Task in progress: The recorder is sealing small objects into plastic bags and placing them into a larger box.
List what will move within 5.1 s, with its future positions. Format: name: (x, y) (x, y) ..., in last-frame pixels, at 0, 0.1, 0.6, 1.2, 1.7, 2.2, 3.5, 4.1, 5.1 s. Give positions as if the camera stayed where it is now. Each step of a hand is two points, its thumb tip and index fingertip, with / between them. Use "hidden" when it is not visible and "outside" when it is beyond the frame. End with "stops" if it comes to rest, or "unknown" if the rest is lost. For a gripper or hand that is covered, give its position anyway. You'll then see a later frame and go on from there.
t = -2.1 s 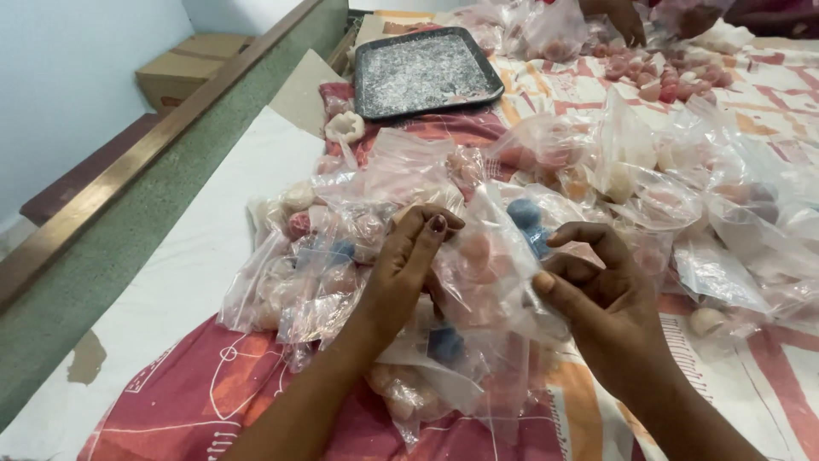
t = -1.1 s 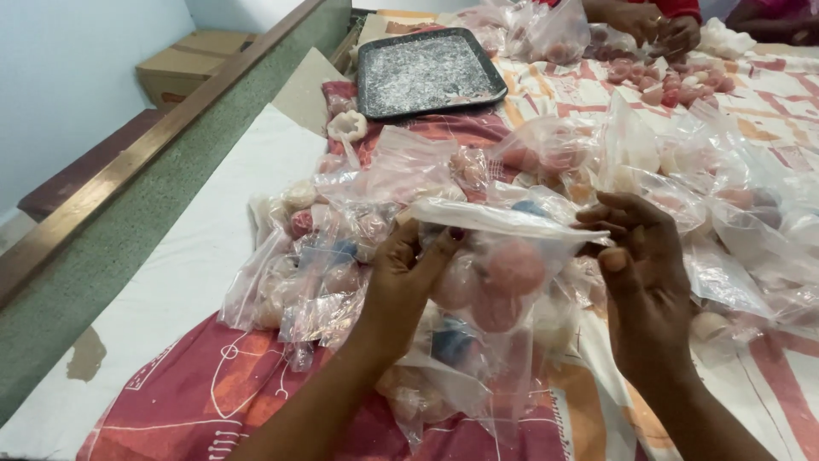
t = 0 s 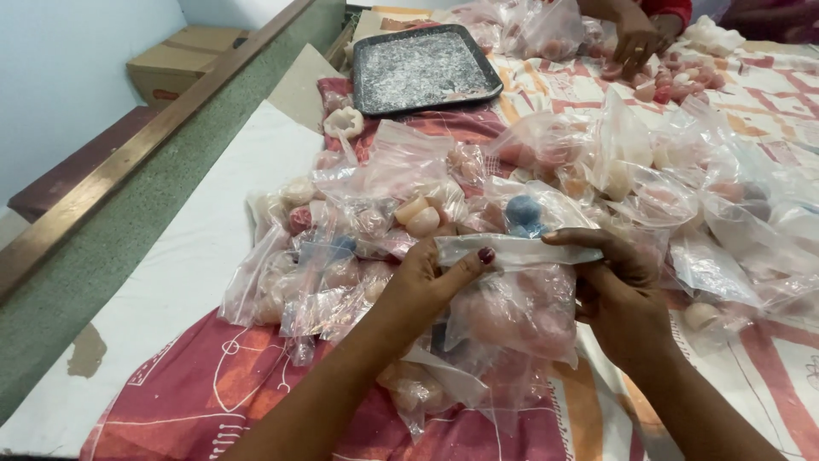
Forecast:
zip bag of pink candles: (514, 295) (515, 297) (509, 297) (511, 288) (520, 308) (504, 308) (505, 308) (504, 319) outside
left hand: (483, 258)/(487, 248) (484, 258)/(487, 249) (482, 258)/(485, 240) (496, 271)/(506, 249) (503, 279)/(510, 260) (488, 277)/(494, 260) (482, 268)/(494, 255) (487, 277)/(491, 262) outside
right hand: (578, 256)/(555, 240) (576, 256)/(555, 244) (544, 273)/(543, 229) (562, 269)/(549, 248) (554, 271)/(540, 250) (539, 278)/(524, 253) (554, 288)/(515, 270) (546, 301)/(525, 280) unknown

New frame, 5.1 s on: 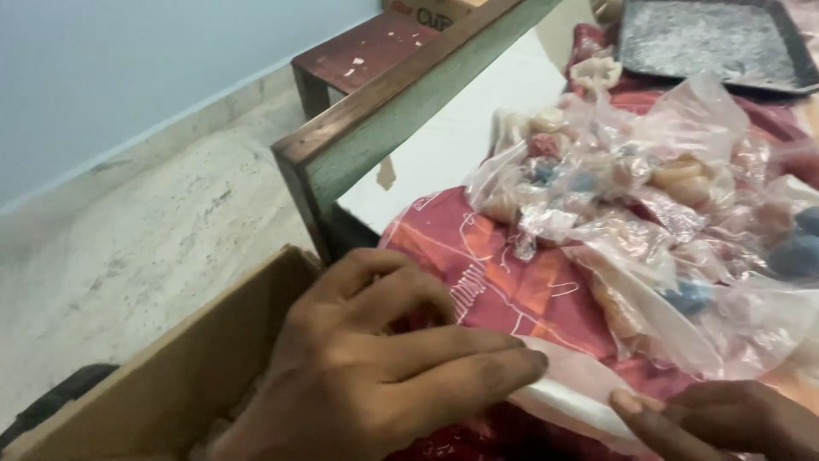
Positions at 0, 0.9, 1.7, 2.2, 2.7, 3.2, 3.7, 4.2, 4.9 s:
zip bag of pink candles: (569, 391) (263, 439) (311, 422) hidden hidden hidden hidden hidden hidden
zip bag with two blue candles: (796, 246) (796, 246) (796, 246) (796, 246) (796, 246) outside outside outside outside
clear zip bag for cream candles: (691, 134) (691, 134) (691, 134) (691, 134) (691, 134) (691, 134) (691, 134) (691, 134) (708, 160)
peach round candle: (685, 173) (685, 173) (685, 173) (685, 173) (685, 173) (685, 173) (685, 173) (685, 173) (720, 215)
pale peach round candle: (688, 191) (688, 191) (688, 191) (688, 191) (688, 191) (688, 191) (688, 191) (688, 191) (703, 176)
left hand: (519, 379)/(532, 361) (283, 428)/(303, 388) (309, 406)/(287, 389) unknown

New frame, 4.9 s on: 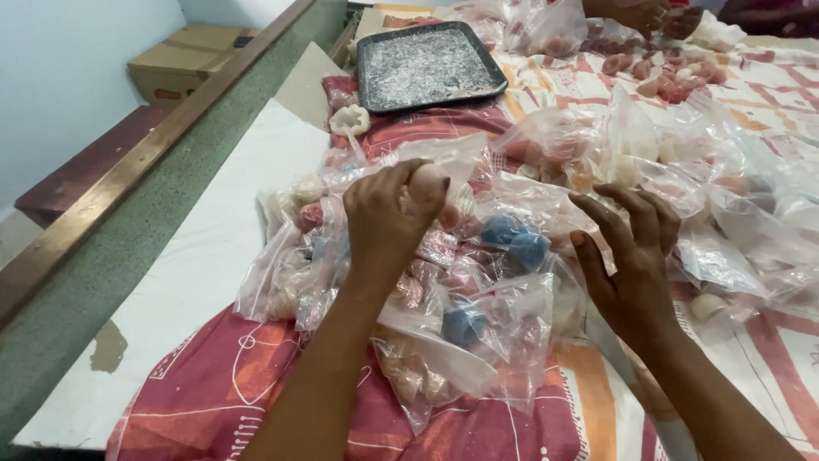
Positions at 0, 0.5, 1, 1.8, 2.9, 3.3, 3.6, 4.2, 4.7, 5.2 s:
clear zip bag for cream candles: (433, 166) (523, 224) (521, 298) (539, 329) (558, 362) (548, 377) (546, 364) (537, 337) (532, 348) (533, 219)
peach round candle: (452, 222) (478, 236) (507, 327) (513, 332) (533, 341) (527, 362) (531, 322) (559, 274) (545, 295) (666, 202)
pale peach round candle: (426, 186) hidden hidden (543, 304) hidden hidden hidden hidden hidden (638, 222)
left hand: (450, 190)/(423, 168) (481, 195)/(490, 215) (509, 245)/(517, 201) (455, 304)/(455, 256) (516, 347)/(519, 276) (506, 349)/(512, 289) (509, 359)/(513, 290) (509, 307)/(507, 284) (515, 309)/(514, 277) (467, 213)/(486, 219)
right hand: (576, 237)/(578, 198) (618, 257)/(632, 180) (510, 305)/(517, 231) (568, 280)/(567, 278) (556, 318)/(552, 292) (556, 384)/(506, 337) (555, 354)/(517, 309) (558, 312)/(561, 245) (553, 331)/(546, 264) (659, 213)/(659, 196)

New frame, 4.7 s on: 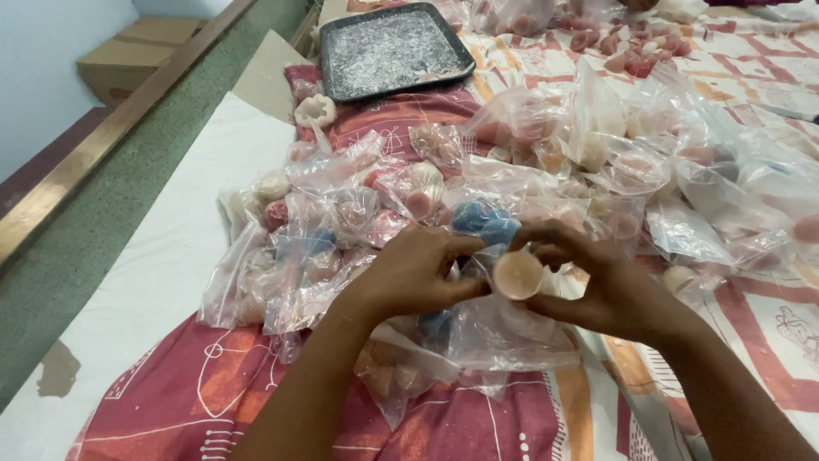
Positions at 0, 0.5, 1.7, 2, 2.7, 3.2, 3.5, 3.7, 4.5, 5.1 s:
clear zip bag for cream candles: (505, 327) (500, 197) (248, 181) stops
cream round candle: hidden hidden (461, 286) (461, 286) (461, 286) (461, 286) (461, 286) (461, 286) (466, 272) (550, 250)
peach round candle: (518, 274) (632, 173) (559, 220) hidden hidden hidden hidden hidden hidden hidden
pale peach round candle: hidden (606, 195) (568, 262) hidden hidden hidden hidden hidden hidden hidden
zip bag of blue, pink and white candles: (445, 330) (445, 330) (445, 330) (445, 330) (560, 302) (558, 304) (562, 297) stops
left hand: (486, 289)/(484, 257) (432, 195)/(453, 200) (412, 199)/(407, 189) (468, 282)/(465, 262) (492, 245)/(505, 233) (490, 271)/(502, 247) (471, 239)/(479, 228) (423, 216)/(427, 211) (450, 268)/(461, 234) (528, 244)/(521, 225)
right hand: (525, 308)/(515, 241) (624, 183)/(624, 167) (561, 216)/(550, 211) (526, 245)/(524, 225) (589, 215)/(572, 215) (576, 206)/(580, 203) (586, 204)/(602, 201) (585, 212)/(593, 202) (583, 220)/(569, 204) (533, 293)/(544, 204)

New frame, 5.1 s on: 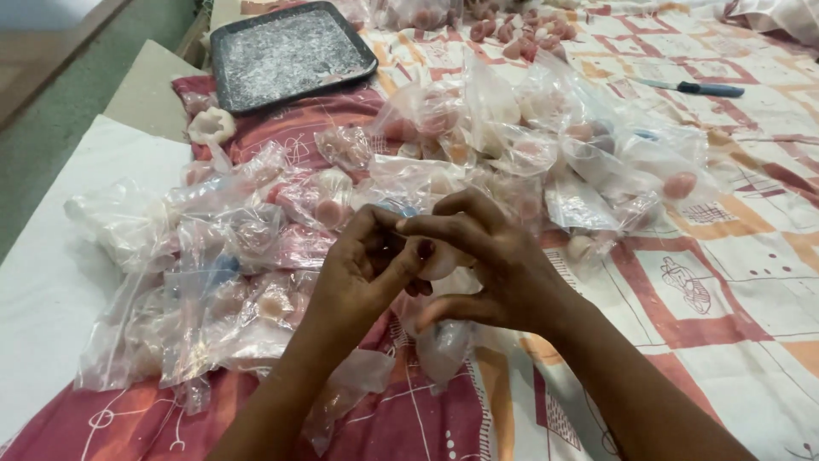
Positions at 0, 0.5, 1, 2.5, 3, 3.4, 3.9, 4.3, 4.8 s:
cream round candle: (438, 260) (617, 163) hidden (583, 309) (589, 304) (581, 301) stops
left hand: (420, 254)/(415, 234) (387, 231)/(425, 214) (358, 230)/(394, 213) (379, 237)/(394, 196) (389, 235)/(406, 196) (309, 205)/(337, 180) (365, 227)/(355, 190) (369, 232)/(347, 185) (417, 251)/(403, 193)
right hand: (422, 310)/(419, 214) (582, 175)/(589, 141) (557, 331)/(556, 282) (558, 292)/(622, 250) (559, 301)/(615, 247) (622, 279)/(740, 246) (599, 283)/(659, 231) (622, 296)/(729, 248) (599, 302)/(649, 264)

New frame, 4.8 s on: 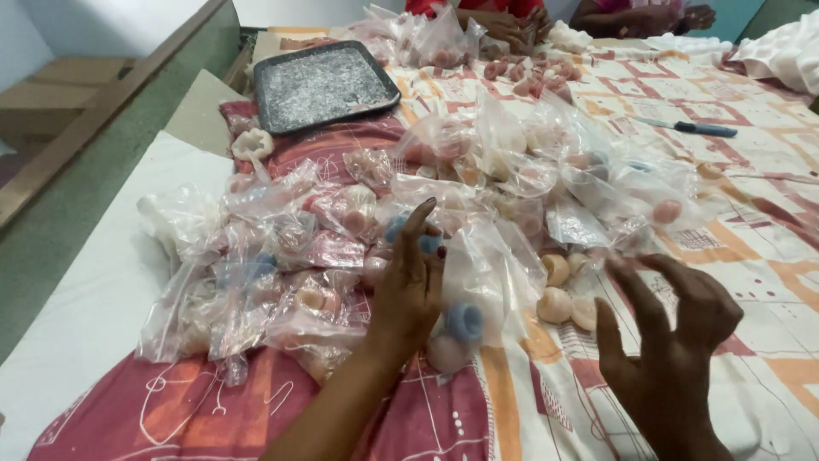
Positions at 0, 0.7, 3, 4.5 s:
zip bag of blue, pink and white candles: (480, 295) (480, 295) (403, 327) (417, 320)
left hand: (441, 257)/(432, 207) (392, 248)/(356, 193) unknown
right hand: (595, 306)/(630, 265) (515, 188)/(530, 138) (441, 319)/(430, 283) (481, 257)/(463, 267)

